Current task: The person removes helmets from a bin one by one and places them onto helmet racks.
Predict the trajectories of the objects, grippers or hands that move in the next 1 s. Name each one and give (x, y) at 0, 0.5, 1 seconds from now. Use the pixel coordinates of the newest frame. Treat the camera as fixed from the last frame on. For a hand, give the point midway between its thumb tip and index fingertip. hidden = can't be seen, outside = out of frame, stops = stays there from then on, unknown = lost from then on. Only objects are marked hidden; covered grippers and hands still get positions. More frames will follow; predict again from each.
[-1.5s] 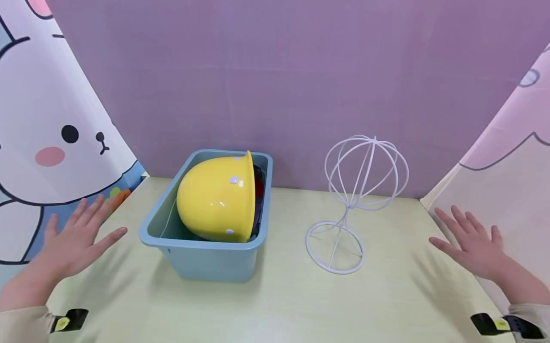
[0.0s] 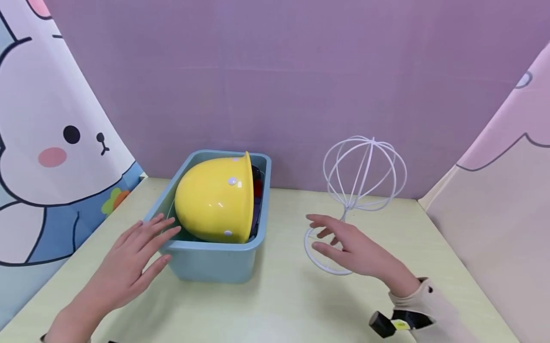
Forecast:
right hand: (309, 232) (279, 203) (257, 174)

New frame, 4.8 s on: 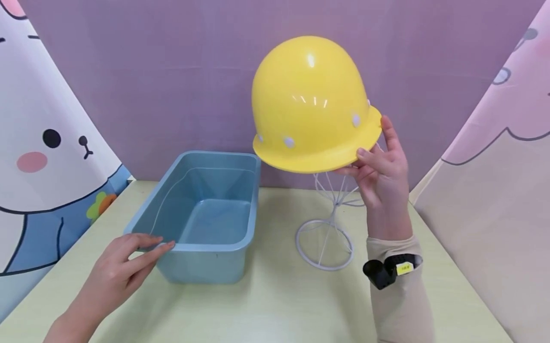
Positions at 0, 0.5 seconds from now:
yellow hard hat: (313, 106) (344, 119)
right hand: (367, 133) (394, 158)

